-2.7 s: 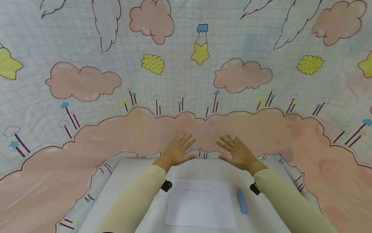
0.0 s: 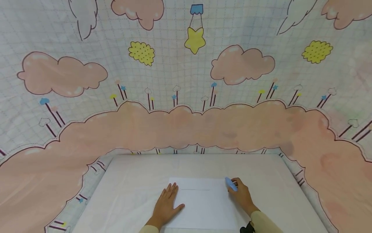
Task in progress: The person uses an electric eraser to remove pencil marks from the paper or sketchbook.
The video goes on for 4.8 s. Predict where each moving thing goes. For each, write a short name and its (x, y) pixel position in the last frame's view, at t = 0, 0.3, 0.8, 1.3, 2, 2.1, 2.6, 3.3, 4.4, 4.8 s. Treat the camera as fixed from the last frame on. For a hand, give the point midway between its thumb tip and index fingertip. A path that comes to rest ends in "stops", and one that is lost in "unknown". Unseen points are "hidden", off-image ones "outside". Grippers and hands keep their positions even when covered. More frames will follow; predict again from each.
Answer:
light blue electric eraser: (231, 185) (226, 184) (220, 187) (217, 190) (218, 192) stops
left hand: (177, 195) (177, 196) (178, 195) (178, 195) (178, 199) (178, 201) stops
right hand: (225, 184) (219, 184) (214, 184) (211, 187) (213, 190) stops

